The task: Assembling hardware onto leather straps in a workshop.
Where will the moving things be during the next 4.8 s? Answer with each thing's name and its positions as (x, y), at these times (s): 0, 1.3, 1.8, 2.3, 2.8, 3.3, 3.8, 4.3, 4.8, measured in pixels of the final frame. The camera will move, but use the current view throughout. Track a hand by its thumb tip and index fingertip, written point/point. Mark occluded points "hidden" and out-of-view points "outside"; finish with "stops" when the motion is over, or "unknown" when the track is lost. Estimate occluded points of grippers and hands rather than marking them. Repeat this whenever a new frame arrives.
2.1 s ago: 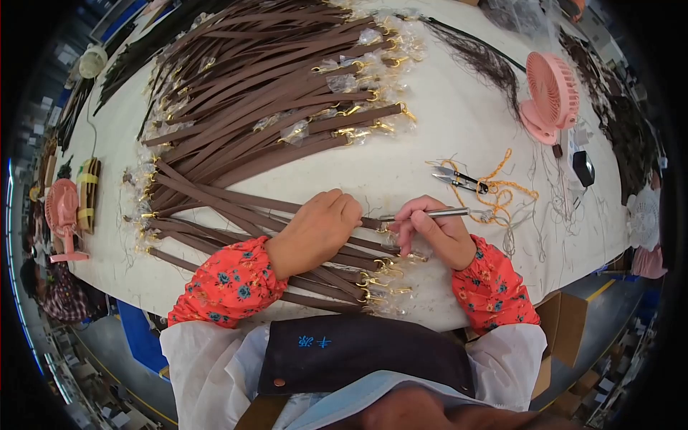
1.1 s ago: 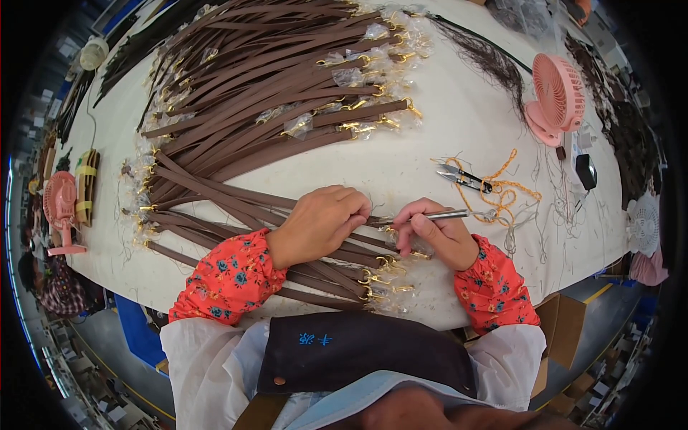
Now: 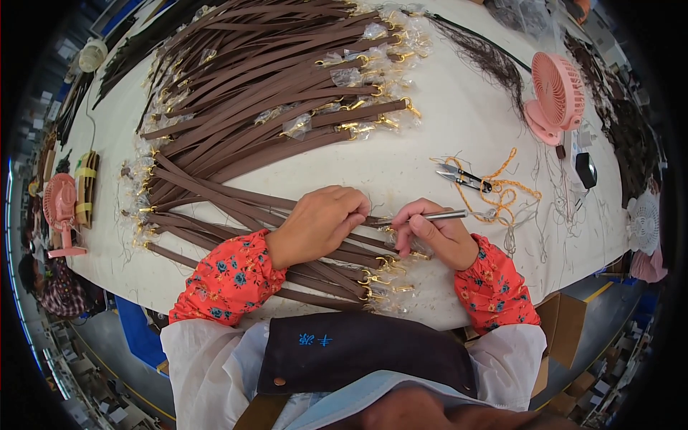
silver pen-shaped thread burner: (425, 217) (438, 202) (427, 216) (424, 217) (424, 217) (423, 217) (427, 214) (403, 217) (418, 214)
brown leather strap with gold clasps: (267, 200) (270, 186) (269, 186) (269, 185) (269, 185) (270, 186) (269, 185) (263, 180) (261, 178)
left hand: (358, 219)/(359, 213) (358, 234)/(368, 229) (362, 216)/(357, 212) (363, 219)/(358, 214) (363, 220)/(359, 216) (362, 216)/(358, 214) (359, 215)/(361, 209) (362, 215)/(359, 208) (365, 204)/(361, 196)
right hand: (415, 218)/(396, 224) (435, 202)/(412, 198) (418, 217)/(398, 220) (415, 217)/(396, 220) unknown

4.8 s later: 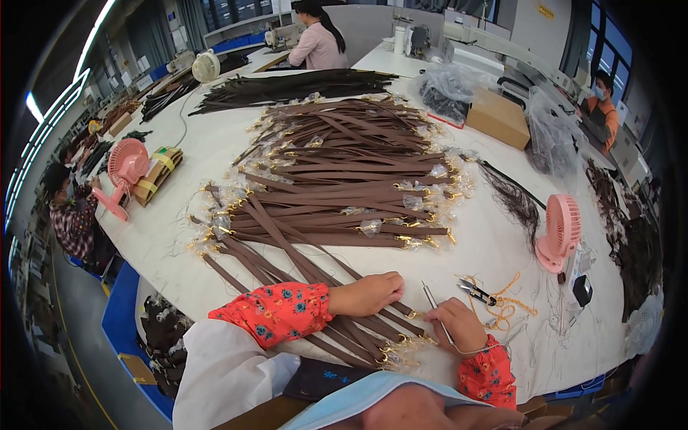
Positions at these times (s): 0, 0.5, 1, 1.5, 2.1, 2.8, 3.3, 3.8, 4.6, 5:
silver pen-shaped thread burner: (436, 313) (429, 310) (450, 300) (458, 298) (453, 299) (449, 307) (449, 307) (448, 307) (446, 309) (436, 319)
brown leather strap with gold clasps: (327, 253) (324, 252) (333, 262) (336, 271) (339, 260) (340, 263) (337, 264) (342, 262) (332, 268) (326, 289)
left hand: (397, 299)/(396, 292) (397, 303)/(397, 298) (396, 301)/(399, 291) (391, 310)/(400, 298) (389, 298)/(393, 296) (393, 324)/(393, 321) (394, 326)/(394, 323) unknown
right hand: (435, 324)/(429, 318) (425, 320)/(420, 313) (441, 312)/(438, 303) (452, 299)/(443, 288) (458, 294)/(439, 296) (454, 297)/(435, 309) unknown

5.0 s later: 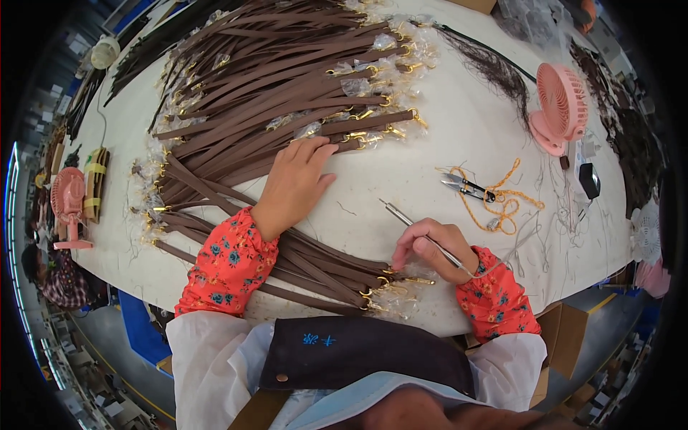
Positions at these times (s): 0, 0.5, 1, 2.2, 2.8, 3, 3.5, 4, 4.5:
silver pen-shaped thread burner: (423, 234) (428, 218) (447, 210) (434, 221) (444, 214) (446, 213) (435, 220) stops
brown leather strap with gold clasps: (261, 169) (277, 219) stops
left hand: (333, 175)/(337, 154) (370, 233)/(373, 227) (367, 235)/(366, 220) (373, 226)/(364, 219) (377, 222)/(377, 212) (379, 220)/(379, 212) (367, 224)/(364, 219) (368, 232)/(365, 227) (368, 233)/(365, 228)
right hand: (417, 242)/(403, 242) (417, 225)/(408, 216) (436, 217)/(426, 192) (422, 221)/(408, 223) (439, 211)/(423, 215) (444, 208)/(426, 214) (424, 219)/(410, 221) stops

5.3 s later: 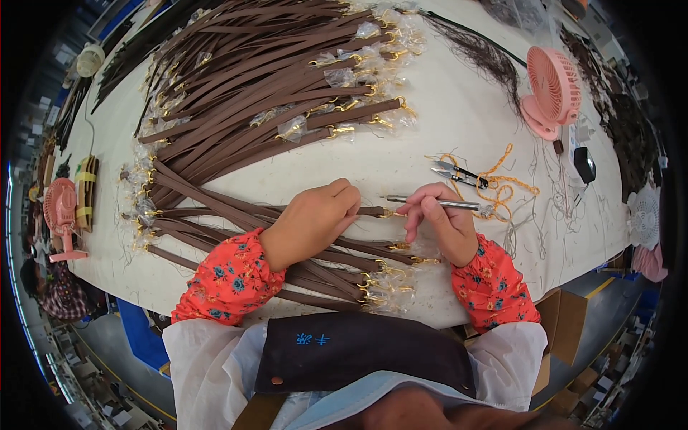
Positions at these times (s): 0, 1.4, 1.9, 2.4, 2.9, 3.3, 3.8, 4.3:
silver pen-shaped thread burner: (432, 202) (423, 212) (427, 209) (424, 211) (426, 210) (427, 210) (419, 218) (434, 210)
brown leather strap with gold clasps: (269, 210) (270, 211) (269, 210) (270, 210) (270, 210) (269, 210) (270, 229) hidden
brown leather strap with gold clasps: (246, 159) (246, 159) (246, 159) (246, 159) (246, 159) (246, 159) (241, 162) (258, 203)
left hand: (355, 218)/(348, 210) (358, 221)/(354, 220) (364, 224)/(358, 212) (359, 224)/(356, 219) (359, 225)/(354, 220) (359, 216)/(356, 211) (328, 179)/(330, 163) (350, 203)/(354, 192)
right hand: (426, 201)/(409, 202) (414, 213)/(398, 217) stops

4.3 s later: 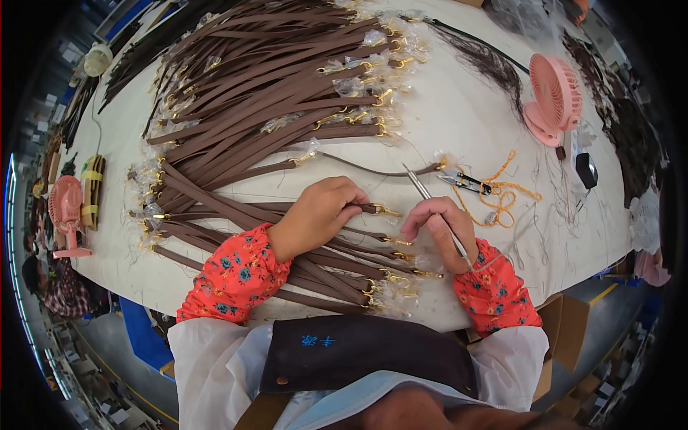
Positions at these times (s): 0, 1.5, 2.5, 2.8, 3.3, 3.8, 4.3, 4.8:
silver pen-shaped thread burner: (439, 216) (427, 221) (425, 221) (424, 221) (422, 220) (425, 217) (429, 214) (431, 212)
left hand: (357, 208)/(361, 197) (364, 211)/(358, 201) (365, 214)/(359, 203) (363, 216)/(357, 205) (363, 222)/(357, 208) (363, 224)/(358, 208) (353, 227)/(348, 215) (355, 231)/(354, 213)
right hand: (428, 220)/(414, 213) (417, 221)/(399, 221) unknown

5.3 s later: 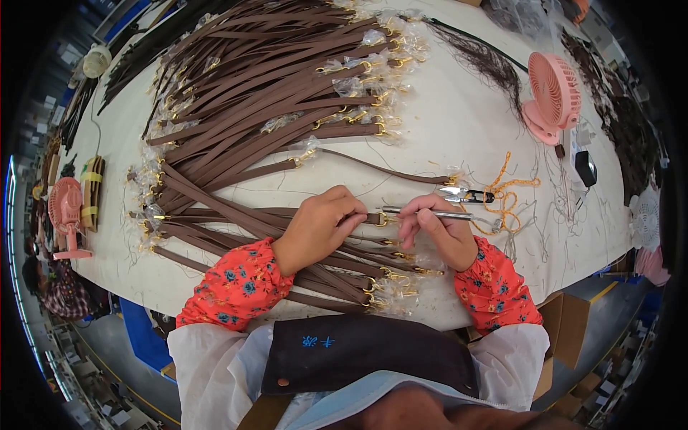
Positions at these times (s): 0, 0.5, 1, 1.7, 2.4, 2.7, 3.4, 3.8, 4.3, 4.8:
silver pen-shaped thread burner: (428, 213) hidden hidden (423, 218) hidden hidden (420, 222) (418, 223) (440, 212) (440, 200)
brown leather strap with gold clasps: (229, 180) (229, 180) (229, 180) (229, 180) (229, 180) (229, 180) (229, 180) (227, 180) (277, 214) (280, 212)
left hand: (362, 220)/(361, 212) (357, 221)/(355, 218) (358, 221)/(355, 219) (355, 226)/(352, 219) (356, 222)/(351, 214) (356, 223)/(351, 215) (354, 253)/(352, 247) (280, 173)/(276, 163) (369, 224)/(370, 218) (367, 236)/(384, 220)

